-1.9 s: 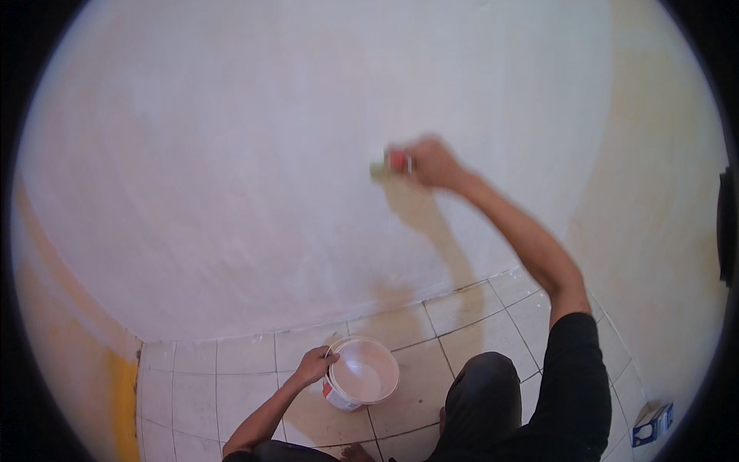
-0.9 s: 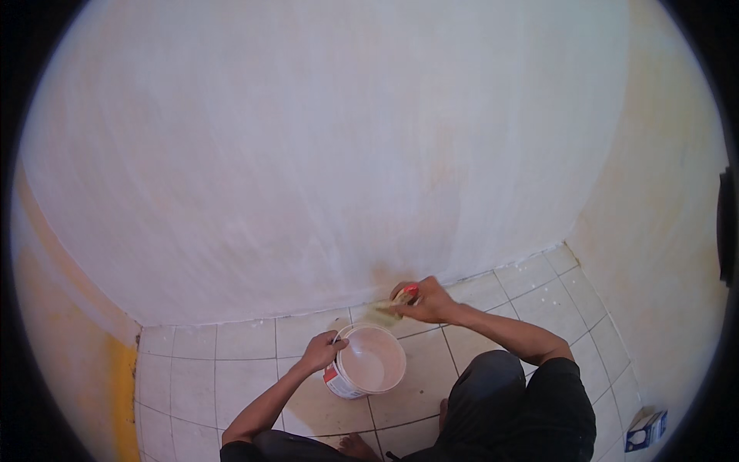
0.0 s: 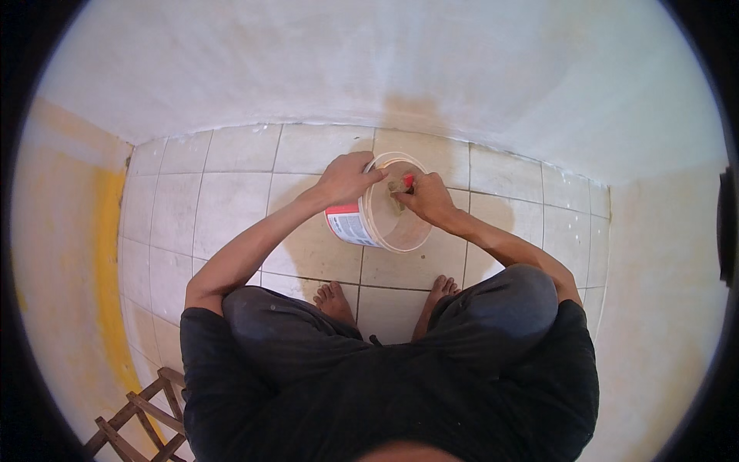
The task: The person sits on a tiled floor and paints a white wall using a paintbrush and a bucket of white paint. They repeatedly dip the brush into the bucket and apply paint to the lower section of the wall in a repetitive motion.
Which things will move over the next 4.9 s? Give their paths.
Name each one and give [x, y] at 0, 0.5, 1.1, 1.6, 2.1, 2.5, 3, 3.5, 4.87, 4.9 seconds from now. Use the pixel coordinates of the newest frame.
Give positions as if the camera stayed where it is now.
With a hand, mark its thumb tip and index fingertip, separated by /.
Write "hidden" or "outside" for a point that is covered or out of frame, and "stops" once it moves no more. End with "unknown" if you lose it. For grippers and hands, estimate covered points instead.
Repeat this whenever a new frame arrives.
paintbrush with red-tipped handle: [402, 192] [405, 184] [407, 188] [405, 214] [407, 200] [420, 175] [564, 50] [573, 18] outside hidden
left hand: [387, 171]/[365, 175] [385, 171]/[366, 174] [388, 172]/[369, 175] [383, 172]/[369, 172] [380, 171]/[364, 174] [380, 172]/[364, 174] [374, 171]/[359, 176] [370, 173]/[355, 178] stops
right hand: [396, 195]/[405, 185] [401, 195]/[409, 182] [401, 193]/[409, 182] [407, 218]/[414, 206] [409, 208]/[414, 199] [418, 185]/[428, 175] [571, 58]/[573, 46] [572, 44]/[571, 24] outside outside

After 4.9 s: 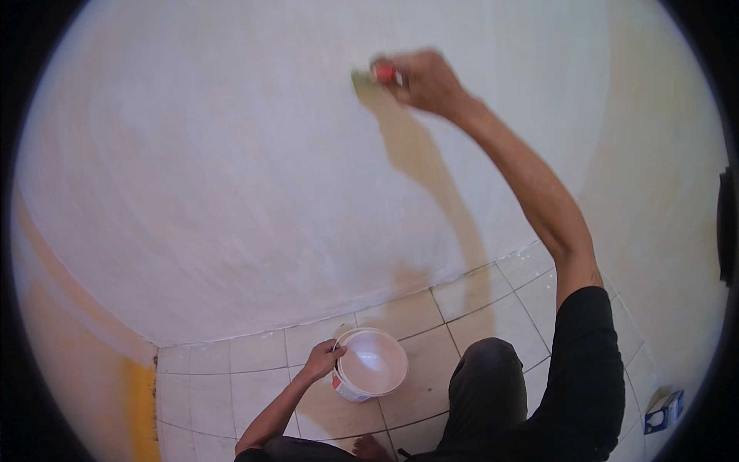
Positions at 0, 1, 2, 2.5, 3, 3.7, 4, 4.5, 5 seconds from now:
paintbrush with red-tipped handle: [373, 77] [387, 324] [379, 352] [386, 365] [376, 342] [387, 342] [389, 338] [386, 350] [430, 212]
right hand: [381, 89]/[379, 83] [386, 323]/[392, 313] [375, 357]/[383, 346] [391, 370]/[390, 361] [383, 352]/[382, 346] [386, 347]/[389, 341] [392, 345]/[391, 334] [386, 349]/[390, 344] [436, 217]/[433, 206]

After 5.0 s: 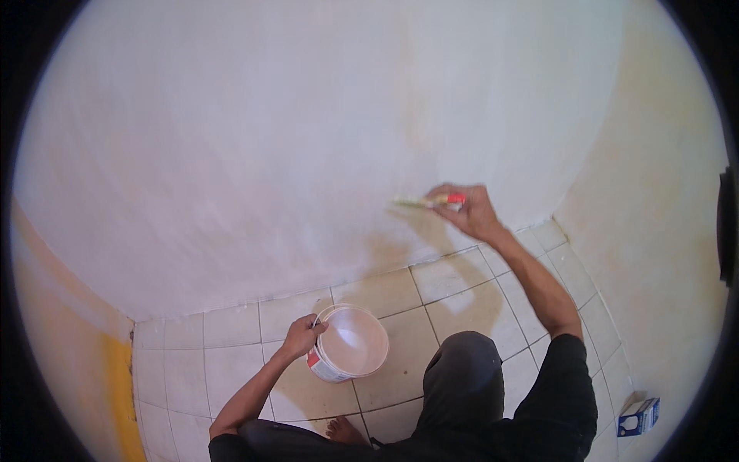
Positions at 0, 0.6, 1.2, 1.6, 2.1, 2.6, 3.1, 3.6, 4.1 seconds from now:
paintbrush with red-tipped handle: [425, 203] [418, 69] outside [427, 212] [463, 14] [416, 248] [435, 60] [415, 175] [400, 185]
right hand: [430, 209]/[429, 198] [429, 95]/[419, 77] outside [436, 220]/[428, 206] [461, 34]/[461, 18] [422, 252]/[414, 241] [443, 87]/[438, 68] [421, 183]/[412, 169] [409, 188]/[411, 179]

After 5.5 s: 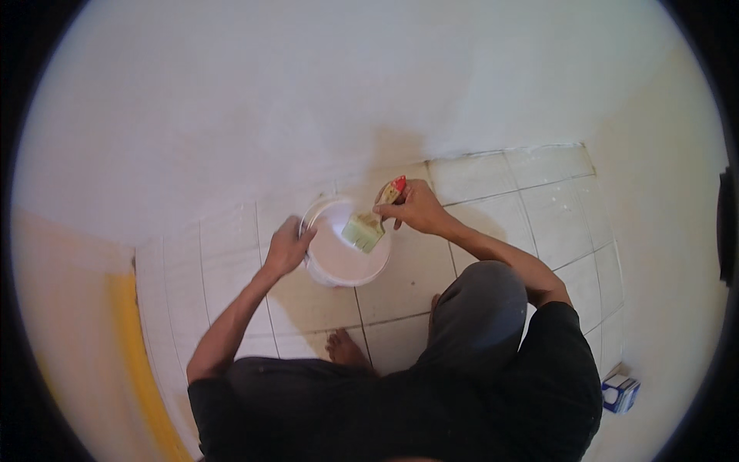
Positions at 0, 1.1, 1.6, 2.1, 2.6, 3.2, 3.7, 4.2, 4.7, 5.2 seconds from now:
white plastic paint bucket: [348, 243] [353, 222] [353, 223] [352, 225] [354, 225] [343, 229] stops
paintbrush with red-tipped handle: [375, 217] [366, 207] [368, 216] [369, 223] [410, 182] [456, 152] [460, 138] [483, 82] [457, 160] [496, 30]
left hand: [315, 224]/[301, 227] [327, 209]/[317, 213] [328, 210]/[319, 214] [328, 211]/[319, 213] [325, 212]/[316, 215] [311, 218]/[305, 218] stops
right hand: [380, 201]/[384, 200] [364, 212]/[367, 207] [367, 218]/[372, 213] [365, 220]/[375, 217] [413, 180]/[418, 176] [462, 161]/[456, 149] [464, 155]/[460, 144] [491, 97]/[483, 82] [461, 167]/[453, 157] [503, 55]/[499, 38]

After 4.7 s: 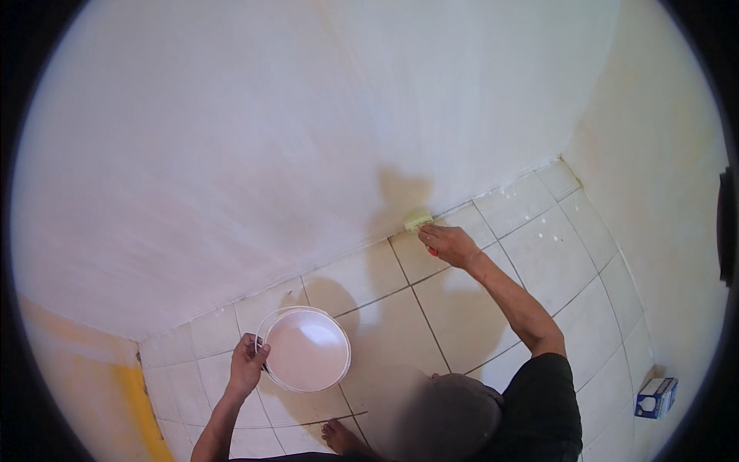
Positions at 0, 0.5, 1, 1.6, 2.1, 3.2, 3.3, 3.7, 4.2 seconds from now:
paintbrush with red-tipped handle: [424, 231] [412, 51] [399, 276] [332, 337] [333, 330] [337, 357] [338, 343] [330, 346] [375, 314]
left hand: [268, 347]/[262, 348] [269, 346]/[263, 348] [273, 345]/[267, 347] [288, 340]/[282, 341] [285, 340]/[277, 342] [286, 338]/[280, 339] [286, 338]/[280, 340] [283, 337]/[276, 340] [278, 337]/[271, 339]
right hand: [430, 238]/[417, 228] [438, 89]/[418, 67] [406, 285]/[403, 273] [330, 341]/[336, 331] [331, 341]/[333, 326] [337, 360]/[347, 350] [334, 347]/[346, 339] [335, 354]/[338, 342] [380, 311]/[384, 302]

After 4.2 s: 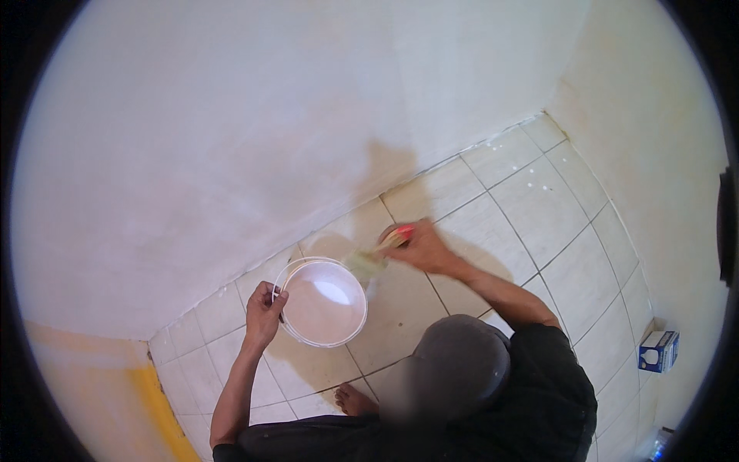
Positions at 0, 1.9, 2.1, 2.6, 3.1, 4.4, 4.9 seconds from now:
white plastic paint bucket: [322, 303] [316, 307] [315, 307] [318, 304] [327, 294] [324, 290] [183, 318]
paintbrush with red-tipped handle: [380, 254] [420, 134] [421, 189] [406, 42] [401, 156] [347, 250] [315, 93]
left hand: [286, 292]/[280, 296] [279, 300]/[273, 303] [279, 301]/[273, 303] [284, 297]/[278, 301] [298, 294]/[292, 297] [300, 305]/[294, 301] [154, 367]/[163, 367]
right hand: [385, 251]/[388, 242] [435, 154]/[425, 141] [427, 196]/[417, 186] [429, 73]/[414, 55] [413, 159]/[411, 152] [363, 248]/[361, 244] [325, 15]/[349, 49]

